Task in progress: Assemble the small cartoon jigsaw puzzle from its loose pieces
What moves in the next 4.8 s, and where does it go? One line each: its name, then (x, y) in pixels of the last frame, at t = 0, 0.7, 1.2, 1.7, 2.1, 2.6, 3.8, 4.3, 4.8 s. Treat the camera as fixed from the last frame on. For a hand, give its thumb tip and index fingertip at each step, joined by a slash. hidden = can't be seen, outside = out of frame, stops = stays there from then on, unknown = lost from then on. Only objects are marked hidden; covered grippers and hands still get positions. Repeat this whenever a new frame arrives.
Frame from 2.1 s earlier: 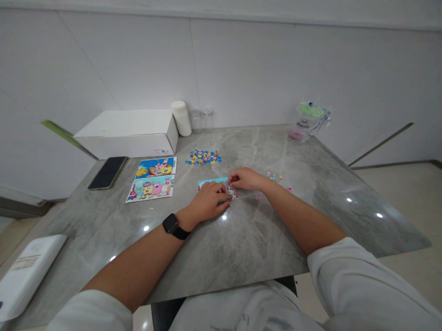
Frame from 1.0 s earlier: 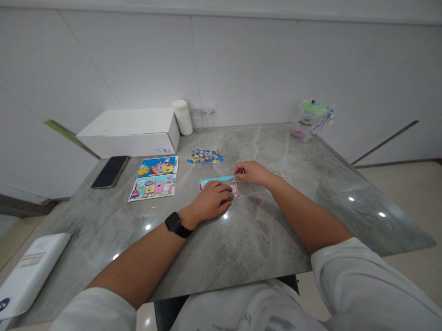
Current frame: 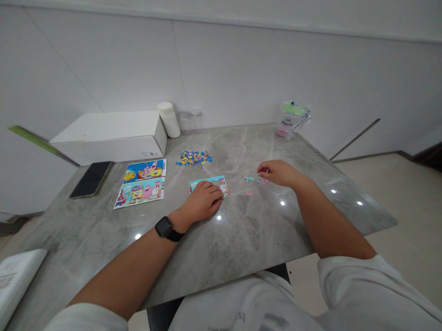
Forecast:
small turquoise puzzle piece: hidden hidden hidden (251, 180) (250, 180) (254, 172) (241, 186) stops
left hand: (221, 201)/(223, 201) (222, 200)/(222, 200) (221, 198)/(222, 199) (232, 217)/(234, 218) stops
right hand: (260, 174)/(258, 175) (255, 177)/(253, 176) (253, 181)/(252, 181) (254, 183)/(252, 181) (253, 181)/(251, 181) (251, 172)/(253, 173) (243, 187)/(242, 186) (246, 182)/(243, 182) (265, 167)/(262, 166)

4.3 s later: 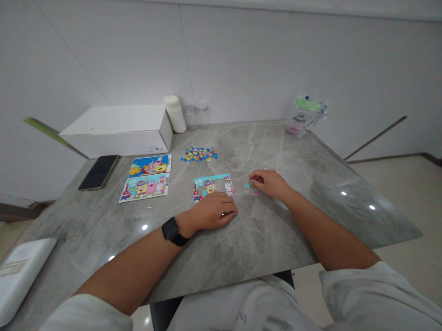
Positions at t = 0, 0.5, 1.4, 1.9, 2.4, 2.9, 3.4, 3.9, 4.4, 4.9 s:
small blue and pink puzzle piece: hidden hidden hidden hidden (262, 175) (253, 168) (219, 169) (220, 174) (220, 177) (219, 178)
left hand: (235, 214)/(236, 216) (235, 214)/(236, 216) (235, 215)/(237, 216) (235, 215)/(237, 216) (236, 215)/(236, 216) (235, 217)/(237, 218) (235, 215)/(237, 216) (234, 215)/(236, 215) (233, 208)/(234, 204) (231, 206)/(227, 190)
right hand: (252, 181)/(249, 182) (273, 166)/(270, 165) (279, 169)/(274, 166) (268, 170)/(264, 167) (263, 175)/(264, 174) (255, 169)/(252, 169) (217, 170)/(221, 167) (220, 175)/(219, 174) (222, 179)/(220, 180) (221, 178)/(219, 179)

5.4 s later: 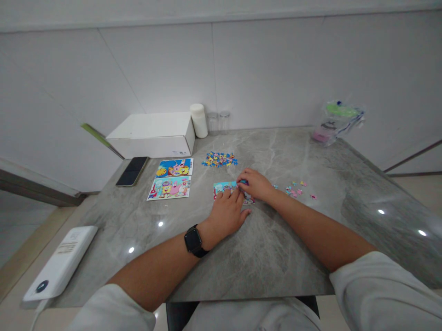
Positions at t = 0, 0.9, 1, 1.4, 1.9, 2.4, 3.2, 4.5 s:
small multicolored puzzle piece: hidden hidden hidden hidden hidden hidden (293, 185) (252, 177)
left hand: (251, 211)/(244, 195) (251, 212)/(245, 196) (251, 212)/(245, 196) (251, 212)/(245, 196) (254, 214)/(249, 202) (261, 225)/(256, 220) (262, 236)/(261, 234) (255, 217)/(257, 214)
right hand: (240, 184)/(237, 184) (243, 183)/(238, 186) (243, 183)/(238, 185) (243, 184)/(238, 186) (242, 184)/(237, 186) (239, 187)/(237, 186) (296, 186)/(291, 186) (255, 174)/(250, 174)

